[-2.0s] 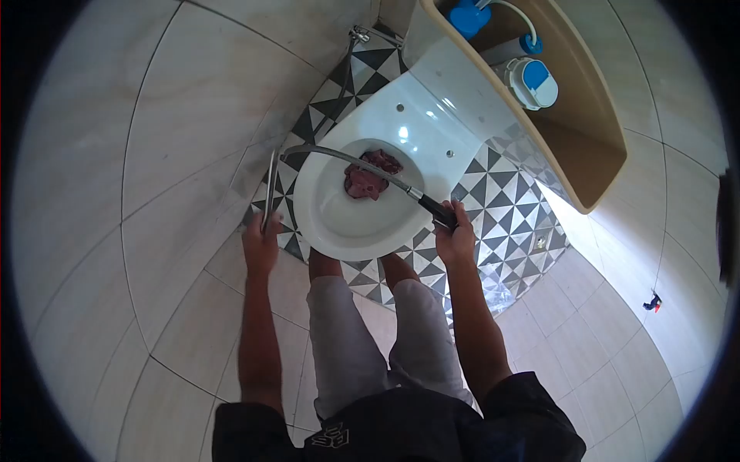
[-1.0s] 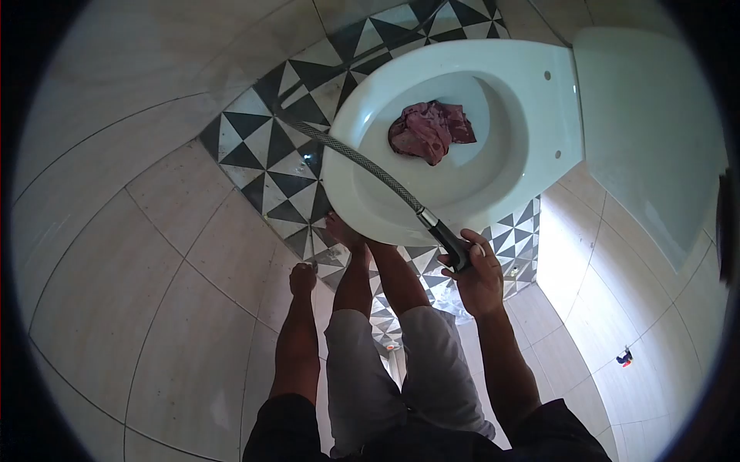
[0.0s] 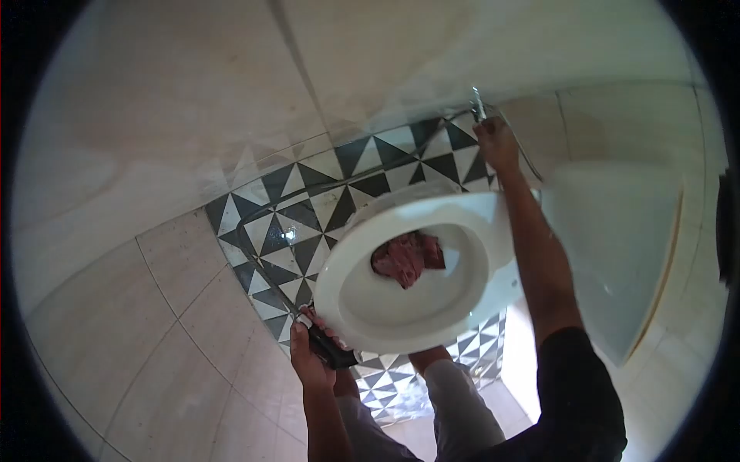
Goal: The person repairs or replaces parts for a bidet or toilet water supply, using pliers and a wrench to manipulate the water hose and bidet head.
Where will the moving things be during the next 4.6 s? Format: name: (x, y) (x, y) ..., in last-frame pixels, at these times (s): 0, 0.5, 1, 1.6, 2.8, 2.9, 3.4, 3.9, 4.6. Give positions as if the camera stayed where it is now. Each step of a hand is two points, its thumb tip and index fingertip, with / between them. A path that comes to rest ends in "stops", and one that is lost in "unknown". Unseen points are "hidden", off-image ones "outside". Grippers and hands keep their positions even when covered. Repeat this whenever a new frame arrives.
black bidet spray head: (330, 350) (320, 347) (320, 349) (319, 349) (350, 457) outside (372, 454) (396, 442) (397, 435)
braided metal hose: (257, 263) (258, 275) (257, 271) (256, 278) (271, 380) (265, 388) (290, 389) (301, 386) (307, 381)
left hand: (296, 325)/(307, 311) (298, 325)/(303, 312) (301, 326)/(300, 313) (299, 330)/(298, 315) (300, 413)/(321, 405) (289, 413)/(302, 413) (328, 408)/(332, 410) (349, 408)/(350, 412) (356, 400)/(351, 400)
right hand: (475, 125)/(483, 125) (475, 117)/(480, 125) (473, 117)/(479, 126) (478, 115)/(483, 120) outside/(357, 455) outside (370, 459)/(379, 457) (384, 460)/(402, 444) (391, 456)/(400, 432)

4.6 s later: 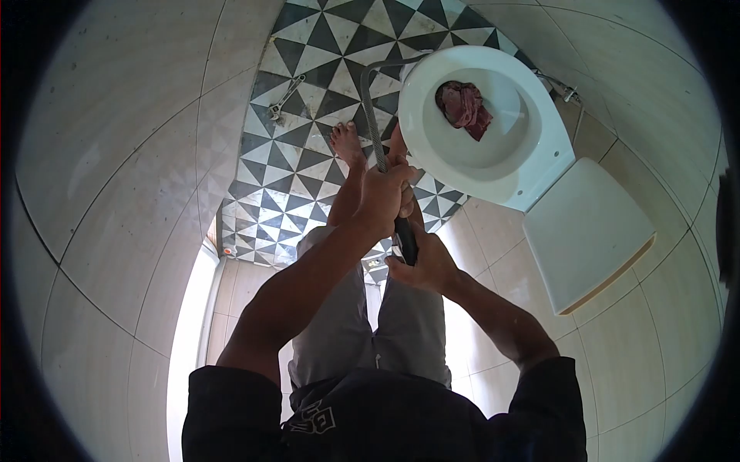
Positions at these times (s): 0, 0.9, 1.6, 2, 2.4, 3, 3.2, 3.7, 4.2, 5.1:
black bidet spray head: (406, 241) (409, 213) (410, 218) (400, 225) (401, 239) (407, 287) (411, 281) (395, 271) (370, 272) (402, 189)
braided metal hose: (370, 115) (367, 101) (362, 107) (359, 120) (365, 139) (392, 205) (393, 207) (372, 204) (353, 179) (378, 114)
left hand: (415, 167)/(406, 166) (384, 134)/(395, 138) (383, 167)/(392, 160) (378, 175)/(390, 168) (375, 190)/(389, 183) (403, 236)/(405, 232) (398, 237)/(405, 237) (378, 243)/(388, 231) (349, 212)/(357, 214) (371, 166)/(368, 158)
right hand: (387, 265)/(402, 241) (410, 225)/(424, 196) (394, 233)/(410, 209) (385, 238)/(399, 218) (389, 252)/(396, 232) (403, 295)/(419, 278) (402, 292)/(418, 275) (382, 284)/(393, 267) (362, 283)/(368, 265) (396, 196)/(398, 192)

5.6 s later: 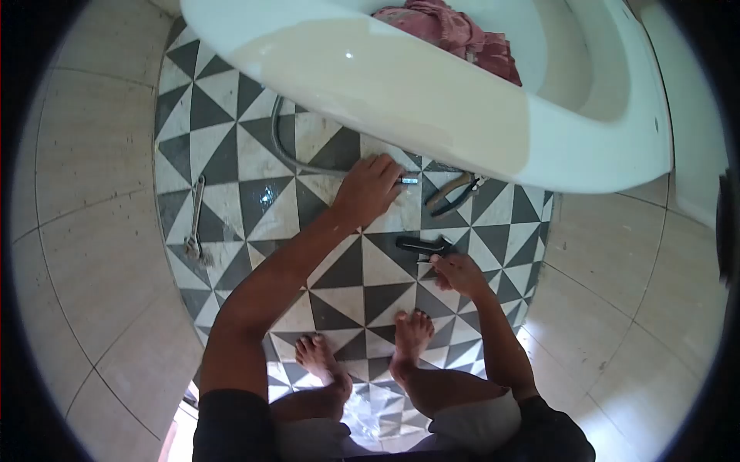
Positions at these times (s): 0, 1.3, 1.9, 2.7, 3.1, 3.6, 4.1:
black bidet spray head: (424, 246) (415, 288) (402, 334) (421, 314) (428, 329) stops
braided metal hose: (291, 161) (259, 184) (267, 199) (277, 164) (270, 153) (268, 153) (261, 157)
left hand: (398, 188)/(397, 167) (340, 260)/(340, 242) (349, 284)/(346, 260) (308, 272)/(307, 238) (265, 252)/(265, 218) (282, 258)/(279, 222) (289, 254)/(284, 220)
right hand: (432, 259)/(437, 275) (414, 265)/(419, 244) (424, 283)/(426, 261) (413, 281)/(420, 264) (415, 286)/(420, 267) (417, 239)/(427, 228) (427, 201)/(431, 196)

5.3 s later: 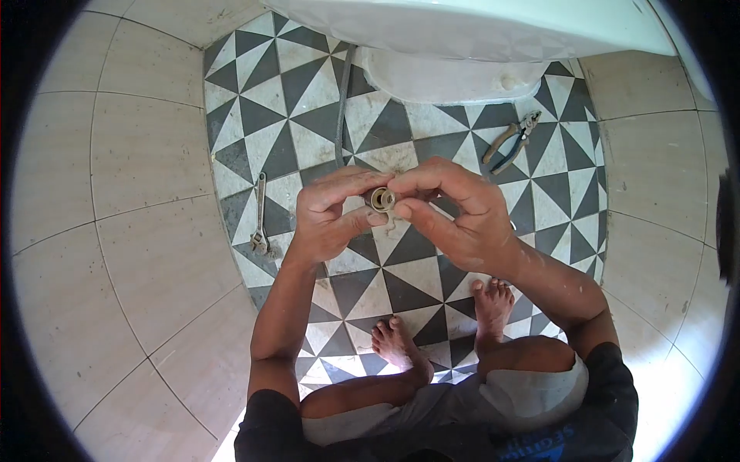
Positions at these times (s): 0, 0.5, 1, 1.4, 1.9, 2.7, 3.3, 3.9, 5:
braided metal hose: (341, 121) (339, 118) (346, 119) (345, 119) (335, 122) (347, 122) (333, 131) (322, 155) hidden
small translucent washer: (385, 200) (393, 199) (367, 199) (334, 199) (340, 198) (359, 203) hidden hidden hidden
left hand: (386, 224)/(386, 179) (358, 231)/(361, 170) (332, 218)/(334, 181) (329, 218)/(330, 182) (338, 218)/(339, 182) (348, 220)/(356, 186) (382, 226)/(389, 199) (420, 239)/(427, 223) outside
right hand: (408, 207)/(396, 187) (408, 205)/(400, 188) (387, 210)/(380, 189) (360, 212)/(350, 187) (375, 216)/(362, 196) (381, 218)/(373, 206) (399, 228)/(401, 214) (441, 264)/(436, 235) unknown

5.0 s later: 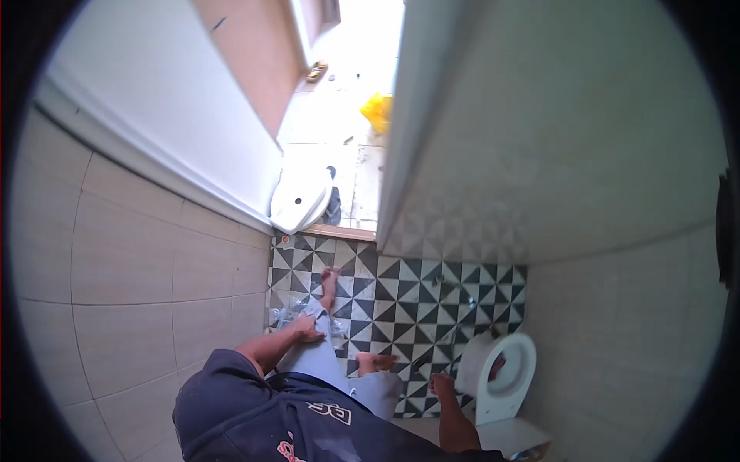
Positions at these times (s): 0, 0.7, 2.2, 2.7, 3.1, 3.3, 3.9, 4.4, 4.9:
small whitish washer: hidden hidden hidden (330, 59) (350, 10) outside (311, 1) hidden hidden
left hand: (325, 334)/(312, 318) (266, 245)/(259, 254) (309, 72)/(306, 74) (312, 78)/(307, 82) (311, 72)/(306, 69) (312, 75)/(305, 74) (314, 104)/(315, 107) (267, 289)/(273, 284) (339, 344)/(336, 339)
right hand: (431, 374)/(430, 377) (316, 204)/(335, 203) (336, 80)/(336, 81) (330, 58)/(331, 60) (348, 10)/(351, 10) outside (310, 3)/outside (253, 198)/(256, 192) (400, 371)/(405, 368)

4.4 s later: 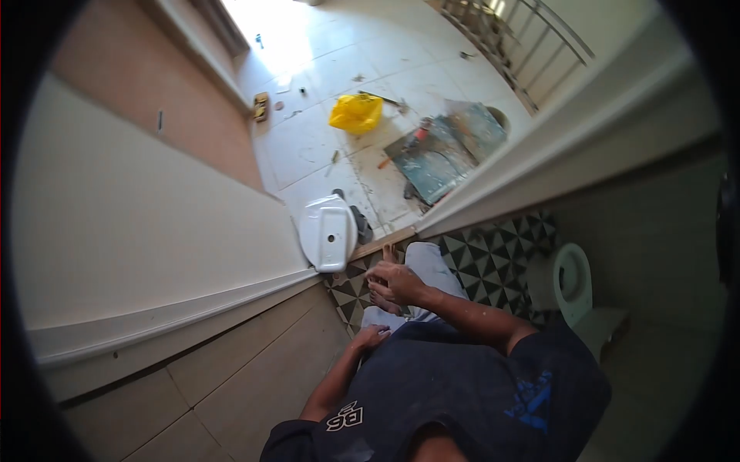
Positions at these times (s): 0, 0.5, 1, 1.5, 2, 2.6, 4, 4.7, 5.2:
braided metal hose: hidden hidden (547, 280) (529, 276) (547, 290) (547, 286) (533, 277) (533, 280) (538, 274)
small whitish washer: hidden hidden hidden hidden (538, 305) (539, 291) hidden hidden (525, 275)
left hand: (390, 335)/(387, 328) (465, 336)/(460, 333) (514, 306)/(511, 302) (526, 298)/(531, 296) (529, 298)/(534, 296) (530, 289)/(535, 286) (500, 294)/(501, 294) (503, 296)/(505, 295) (522, 277)/(526, 275)
right hand: (373, 284)/(370, 277) (518, 325)/(518, 322) (518, 336)/(519, 337) (518, 313)/(520, 314) (536, 305)/(541, 305) (535, 293)/(542, 291) (500, 297)/(497, 294) (506, 300)/(503, 299) (498, 311)/(508, 305)

